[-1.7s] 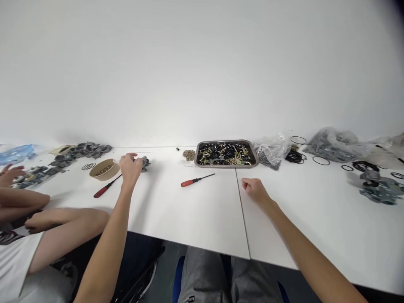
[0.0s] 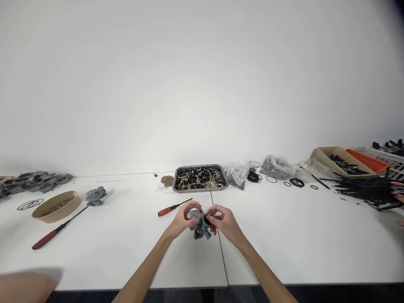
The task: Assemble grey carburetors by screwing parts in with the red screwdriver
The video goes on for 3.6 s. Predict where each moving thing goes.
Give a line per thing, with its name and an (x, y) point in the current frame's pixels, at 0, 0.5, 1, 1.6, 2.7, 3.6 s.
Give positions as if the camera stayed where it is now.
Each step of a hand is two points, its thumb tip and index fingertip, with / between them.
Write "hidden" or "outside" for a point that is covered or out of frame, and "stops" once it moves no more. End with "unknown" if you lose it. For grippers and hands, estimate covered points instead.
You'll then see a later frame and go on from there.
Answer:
grey carburetor body: (200, 225) (204, 232) stops
left hand: (200, 220)/(200, 208) (200, 226)/(202, 215) (180, 204)/(179, 203) (187, 193)/(188, 195) (186, 191)/(184, 189) (180, 188)/(181, 189)
right hand: (206, 215)/(207, 215) (207, 225)/(208, 225) (222, 194)/(221, 194) (206, 181)/(207, 180) (189, 192)/(185, 189) (190, 186)/(188, 186)

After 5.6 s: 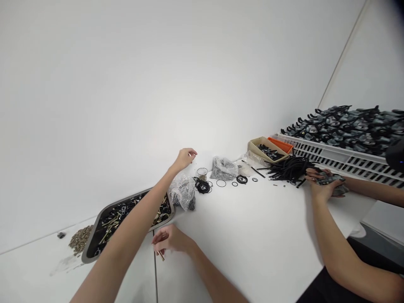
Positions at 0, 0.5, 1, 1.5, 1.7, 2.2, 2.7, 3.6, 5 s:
brass shaft with black lever: (161, 253) (134, 266) outside (70, 287) (64, 288) (66, 287) (69, 285) (62, 288) (114, 271)
left hand: (198, 156)/(197, 156) (130, 259)/(133, 251) outside (60, 280)/(73, 274) (54, 280)/(69, 274) (56, 279)/(69, 274) (57, 280)/(69, 272) (51, 284)/(64, 279) (115, 281)/(123, 266)
right hand: (151, 244)/(153, 244) (123, 265)/(133, 253) (150, 224)/(153, 221) (161, 205)/(163, 200) (160, 205)/(162, 200) (158, 202)/(160, 197) (159, 202)/(161, 198) (150, 222)/(147, 219) (118, 266)/(119, 264)

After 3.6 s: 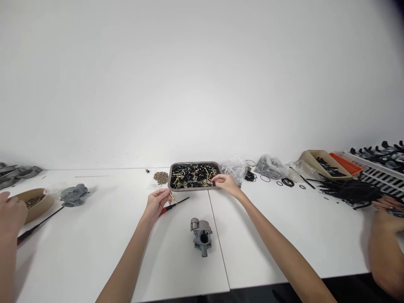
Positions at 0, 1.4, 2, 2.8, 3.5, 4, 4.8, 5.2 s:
red-handled screwdriver: (170, 207) (170, 207) (170, 207) (170, 207) (170, 207) (170, 207) (171, 208) (174, 195)
brass shaft with black lever: (172, 196) (197, 201) (182, 223) (185, 235) (193, 238) stops
left hand: (171, 191)/(172, 192) (203, 205)/(206, 199) (182, 220)/(180, 215) (184, 228)/(180, 238) (196, 232)/(193, 244) (191, 240)/(191, 237) (171, 212)/(169, 206) (169, 196)/(172, 196)
right hand: (214, 183)/(211, 181) (200, 199)/(199, 198) (204, 203)/(200, 205) (206, 207)/(194, 219) (207, 208)/(197, 219) (205, 209)/(195, 220) (208, 208)/(196, 216) (208, 203)/(204, 208)

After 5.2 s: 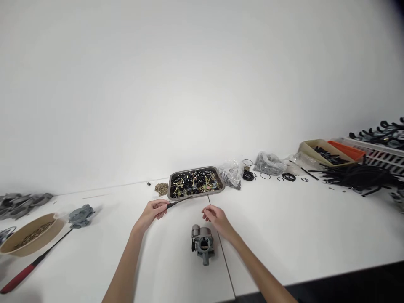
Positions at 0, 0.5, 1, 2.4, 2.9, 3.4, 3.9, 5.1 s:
red-handled screwdriver: (170, 205) (140, 199) (140, 204) stops
left hand: (166, 206)/(169, 205) (138, 201)/(137, 200) (133, 202)/(133, 204) (130, 202)/(133, 202) stops
right hand: (204, 209)/(202, 214) (204, 183)/(206, 181) (204, 183)/(207, 185) (202, 234)/(201, 233) (207, 240)/(206, 244) (205, 239)/(205, 246) (201, 237)/(199, 233) (197, 205)/(199, 210)

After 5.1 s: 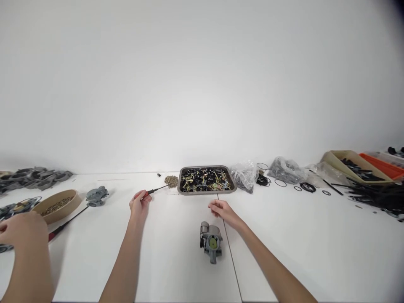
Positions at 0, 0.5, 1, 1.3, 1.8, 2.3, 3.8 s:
red-handled screwdriver: (150, 192) (178, 198) (184, 202) (184, 202) (184, 202) (185, 200) (188, 187)
left hand: (142, 188)/(145, 188) (175, 194)/(173, 196) (181, 198)/(178, 199) (181, 198)/(178, 199) (181, 198)/(178, 199) (182, 197)/(179, 197) (191, 180)/(188, 181)
right hand: (209, 203)/(210, 208) (208, 208)/(209, 204) (205, 212)/(205, 207) (206, 211)/(206, 209) (208, 209)/(208, 207) (210, 205)/(212, 203) (215, 233)/(199, 229)

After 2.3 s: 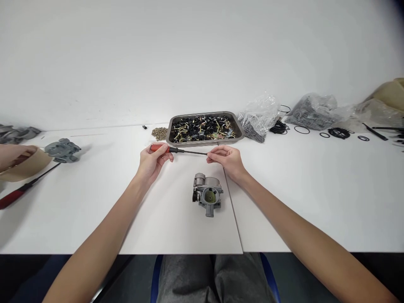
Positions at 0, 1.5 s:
red-handled screwdriver: (174, 150) (160, 113)
left hand: (169, 145)/(166, 147) (165, 95)/(161, 101)
right hand: (209, 154)/(212, 153) (214, 187)/(192, 183)

